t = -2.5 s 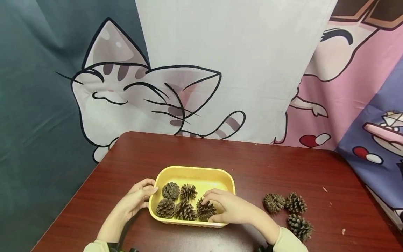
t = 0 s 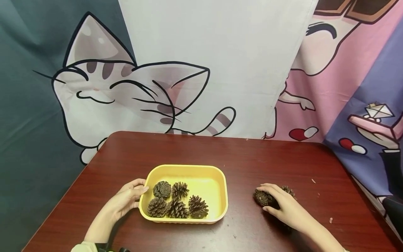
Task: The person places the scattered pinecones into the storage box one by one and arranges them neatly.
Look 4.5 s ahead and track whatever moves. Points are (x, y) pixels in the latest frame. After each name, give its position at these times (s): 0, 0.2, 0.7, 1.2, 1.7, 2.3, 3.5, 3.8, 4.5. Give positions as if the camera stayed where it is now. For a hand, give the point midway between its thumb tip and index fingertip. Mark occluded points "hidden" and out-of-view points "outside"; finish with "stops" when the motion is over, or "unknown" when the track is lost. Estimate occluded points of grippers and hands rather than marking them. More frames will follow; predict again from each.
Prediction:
round brown pinecone: (263, 197) (263, 197) (260, 197) (254, 188) (236, 179) (207, 179) (193, 186) stops
right hand: (261, 200) (261, 199) (259, 198) (252, 189) (234, 180) (205, 182) (190, 189) (193, 187) (235, 196)

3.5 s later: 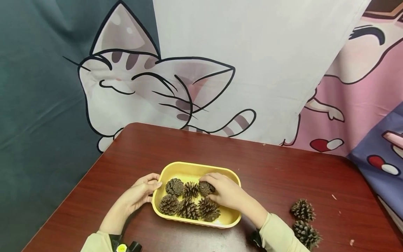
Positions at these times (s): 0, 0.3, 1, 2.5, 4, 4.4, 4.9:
large dark grey-green pinecone: (306, 234) (306, 234) (306, 234) (317, 239) (265, 210) (242, 202) (229, 207)
right hand: (203, 190) (206, 188) (250, 204) (302, 236) (256, 212) (235, 206) (222, 211)

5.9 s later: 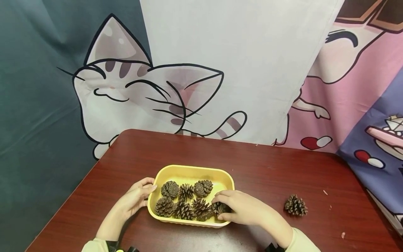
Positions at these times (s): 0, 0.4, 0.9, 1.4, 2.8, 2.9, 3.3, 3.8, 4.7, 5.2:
dark brown pinecone: (295, 206) (295, 206) (295, 206) (295, 206) (291, 202) (289, 201) (272, 193) (248, 181) (218, 185) (218, 187)
right hand: (215, 211) (234, 204) (258, 207) (277, 204) (283, 204) (281, 203) (265, 196) (240, 184) (212, 188) (212, 188)

